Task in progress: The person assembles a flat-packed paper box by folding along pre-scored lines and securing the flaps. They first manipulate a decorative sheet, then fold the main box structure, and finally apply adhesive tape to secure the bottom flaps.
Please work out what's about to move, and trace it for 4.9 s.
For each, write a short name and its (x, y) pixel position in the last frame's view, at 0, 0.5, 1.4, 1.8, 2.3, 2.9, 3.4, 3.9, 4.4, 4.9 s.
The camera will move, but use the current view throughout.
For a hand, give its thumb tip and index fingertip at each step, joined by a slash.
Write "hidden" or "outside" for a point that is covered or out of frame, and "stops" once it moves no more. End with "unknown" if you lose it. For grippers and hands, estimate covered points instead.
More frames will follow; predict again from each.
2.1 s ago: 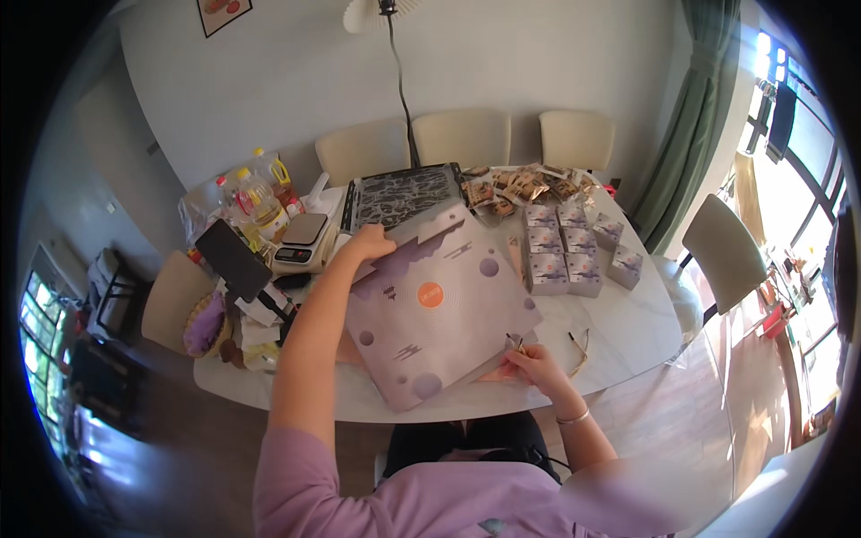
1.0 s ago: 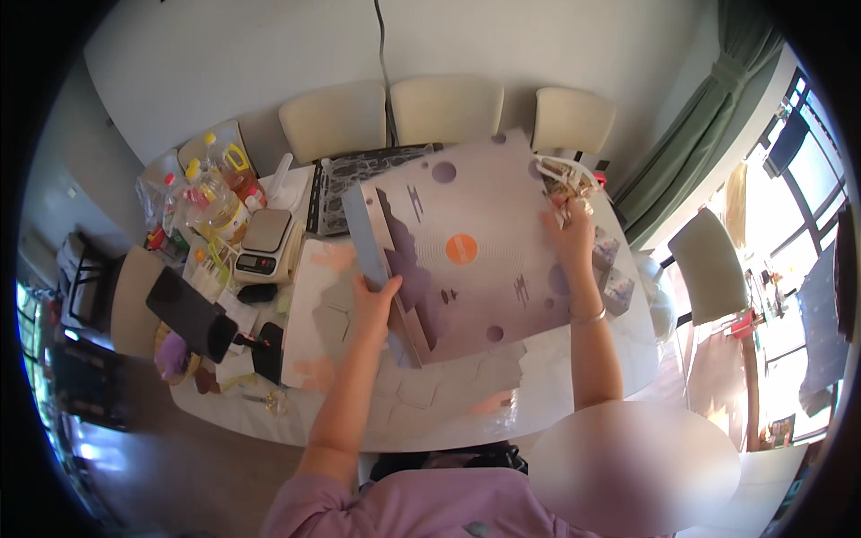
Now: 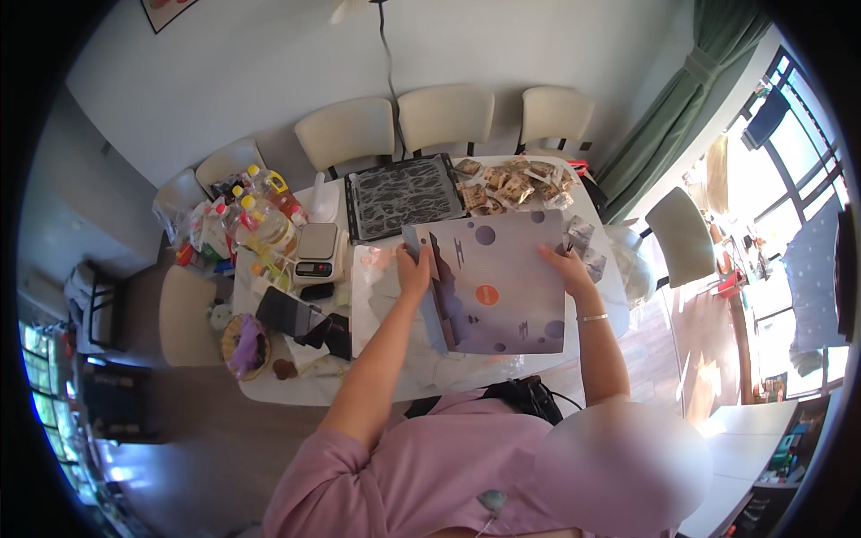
lavender paper gift bag: (490, 284) (468, 290) (495, 261) (476, 249) (497, 243) (492, 246) (497, 254) (486, 256) (475, 257) (483, 229)
cream rope handle: (565, 245) (542, 242) (558, 186) (549, 236) hidden hidden hidden hidden (529, 233) (545, 230)
cream rope handle: (565, 245) (542, 242) hidden hidden hidden hidden hidden hidden hidden hidden
left hand: (426, 247)/(406, 243) (392, 247)/(391, 252) (429, 283)/(431, 286) (412, 273)/(417, 281) (447, 299)/(446, 301) (440, 317)/(430, 296) (438, 339)/(437, 319) (422, 333)/(423, 333) (408, 326)/(407, 328) (399, 274)/(419, 283)
right hand: (540, 248)/(539, 247) (514, 245)/(510, 249) (535, 195)/(527, 199) (526, 247)/(529, 243) (534, 226)/(533, 225) (535, 220)/(530, 219) (537, 225)/(532, 223) (512, 233)/(512, 234) (510, 240)/(507, 242) (542, 224)/(539, 219)

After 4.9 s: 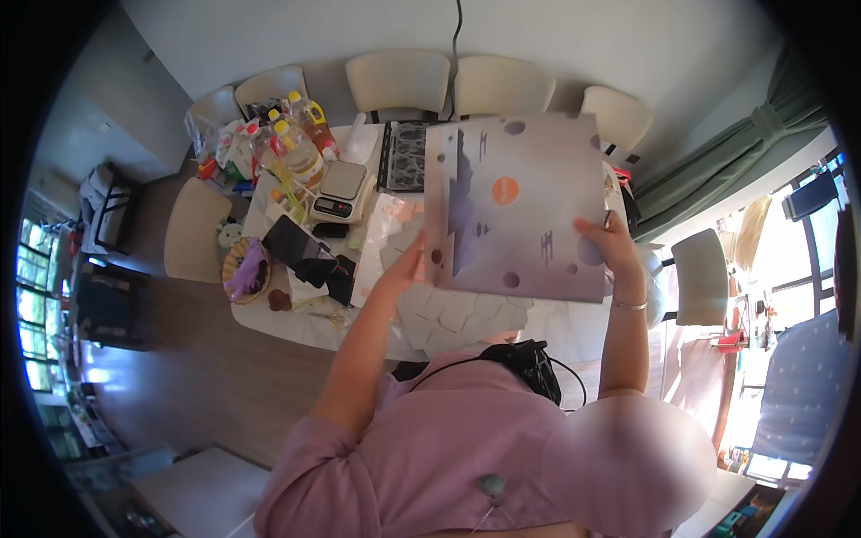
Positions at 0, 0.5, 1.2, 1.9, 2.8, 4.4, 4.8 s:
lavender paper gift bag: (515, 208) (513, 230) (480, 253) (468, 260) (488, 247) (476, 306) (474, 294)
cream rope handle: (577, 228) (595, 230) hidden hidden hidden hidden hidden
left hand: (418, 231)/(435, 245) (438, 263)/(454, 264) (428, 252)/(451, 261) (440, 192)/(434, 165) (434, 162)/(441, 149) (490, 274)/(490, 273) (488, 259)/(493, 247)
right hand: (577, 220)/(574, 215) (564, 236)/(560, 222) (475, 307)/(498, 296) (480, 199)/(501, 199) (509, 244)/(522, 233) (504, 256)/(506, 256) (515, 239)/(518, 239)

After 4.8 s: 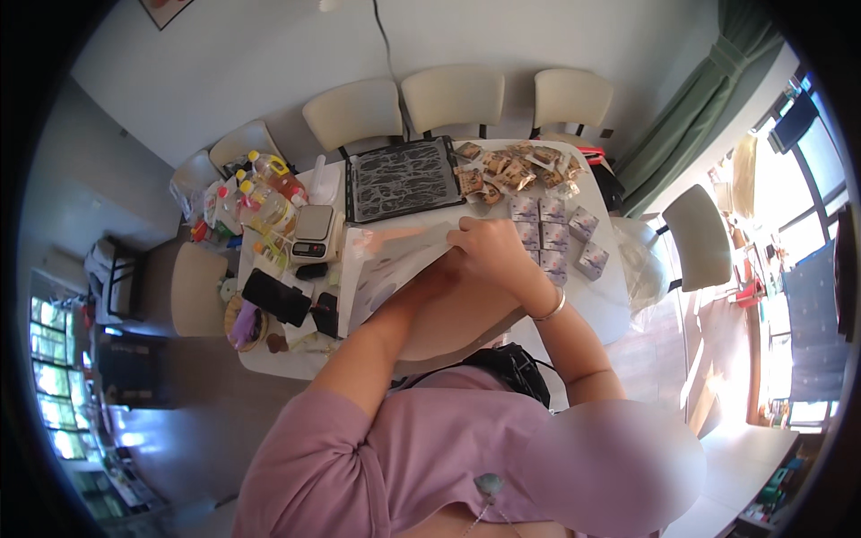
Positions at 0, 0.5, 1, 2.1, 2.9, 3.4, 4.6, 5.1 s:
lavender paper gift bag: (444, 307) (438, 303) (452, 314) (438, 261) (444, 284) (452, 293) stops
cream rope handle: hidden hidden hidden (480, 182) (502, 223) (484, 250) (480, 255) (481, 258)
left hand: (459, 270)/(463, 257) (451, 286)/(446, 264) (457, 306)/(442, 278) (411, 245)/(410, 237) (447, 250)/(444, 237) (452, 253)/(455, 240) (460, 243)/(463, 247) (463, 252)/(467, 240)
right hand: (461, 247)/(464, 246) (453, 231)/(450, 230) (455, 255)/(460, 252) (469, 193)/(474, 178) (486, 228)/(487, 221) (476, 248)/(478, 245) (480, 252)/(484, 252) (477, 263)/(479, 258)

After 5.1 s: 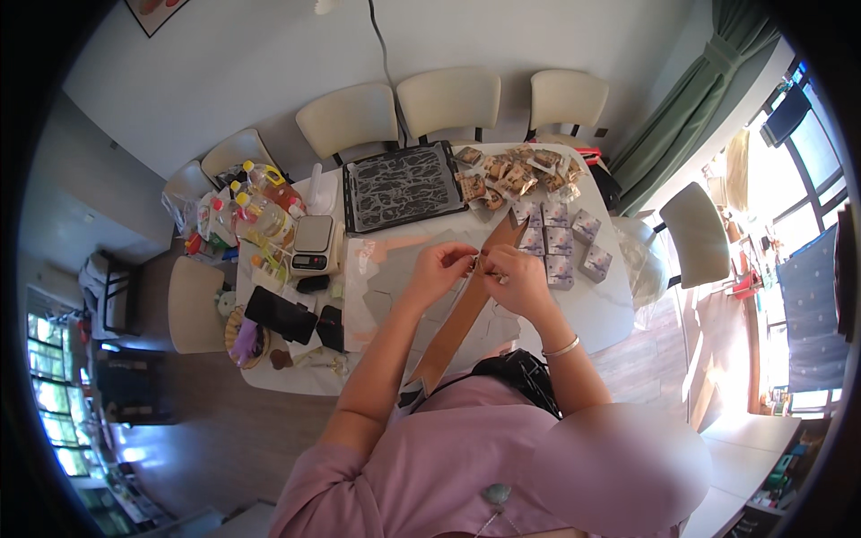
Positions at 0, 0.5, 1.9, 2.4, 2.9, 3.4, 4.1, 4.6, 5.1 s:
left hand: (472, 263)/(475, 250) (452, 256)/(450, 242) (457, 305)/(464, 297) (441, 304)/(445, 299) (417, 330)/(422, 312) (416, 331)/(421, 312) (416, 323)/(422, 313) (414, 329)/(423, 312) (411, 329)/(421, 310)
right hand: (488, 274)/(491, 269) (505, 260)/(498, 268) (479, 309)/(476, 296) (478, 311)/(477, 293) (445, 325)/(448, 325) (439, 323)/(445, 327) stops

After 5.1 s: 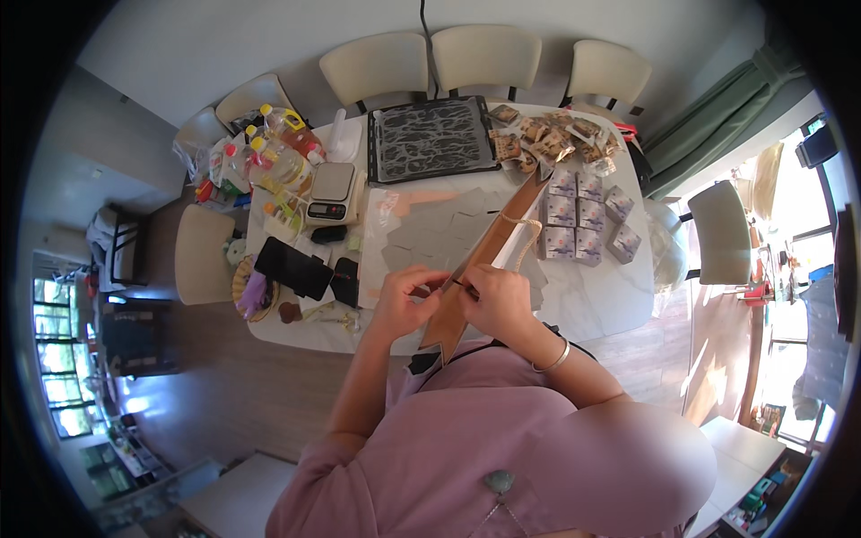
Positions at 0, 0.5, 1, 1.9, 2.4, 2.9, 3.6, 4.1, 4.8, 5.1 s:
lavender paper gift bag: (484, 262) (485, 262) (486, 265) (487, 264) (487, 262) (481, 262) (482, 262) (471, 254) (487, 264) (474, 279)
cream rope handle: (534, 237) (533, 237) (535, 238) (533, 240) (533, 238) (525, 236) (501, 249) (410, 266) (512, 314) (507, 302)
left hand: (436, 292)/(449, 273) (449, 300)/(456, 277) (449, 278)/(451, 275) (451, 278)/(452, 279) (450, 288)/(458, 278) (457, 299)/(457, 280) (467, 273)/(458, 276) (393, 244)/(395, 258) (492, 299)/(488, 279) (486, 252)/(483, 244)
right hand: (463, 288)/(471, 286) (465, 288)/(466, 286) (466, 289)/(471, 286) (471, 293)/(471, 291) (473, 300)/(472, 295) (471, 301)/(468, 298) (501, 260)/(517, 248) (500, 249)/(511, 247) (504, 237)/(506, 232) (470, 233)/(464, 192)

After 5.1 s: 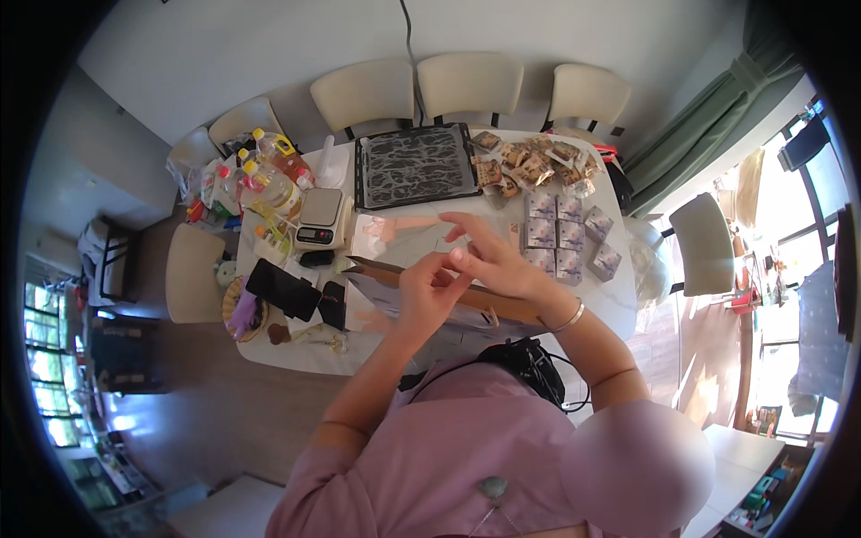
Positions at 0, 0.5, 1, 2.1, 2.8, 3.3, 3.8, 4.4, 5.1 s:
cream rope handle: (487, 320) (470, 329) (449, 334) (455, 322) (452, 327) (450, 326) (451, 327) stops
cream rope handle: (457, 258) (452, 268) (320, 289) (407, 262) (407, 265) (398, 266) (412, 270) (406, 274) (409, 280)
left hand: (466, 273)/(463, 266) (465, 266)/(458, 256) (286, 277)/(284, 274) (412, 262)/(409, 265) (407, 263)/(403, 262) (409, 271)/(400, 256) (411, 274)/(406, 274) (414, 275)/(407, 273) (414, 284)/(405, 284)
right hand: (449, 255)/(444, 216) (473, 246)/(433, 222) (450, 294)/(448, 274) (433, 257)/(420, 252) (417, 271)/(412, 264) (423, 265)/(418, 263) (422, 269)/(422, 267) (428, 270)/(418, 264) (424, 276)/(425, 273)

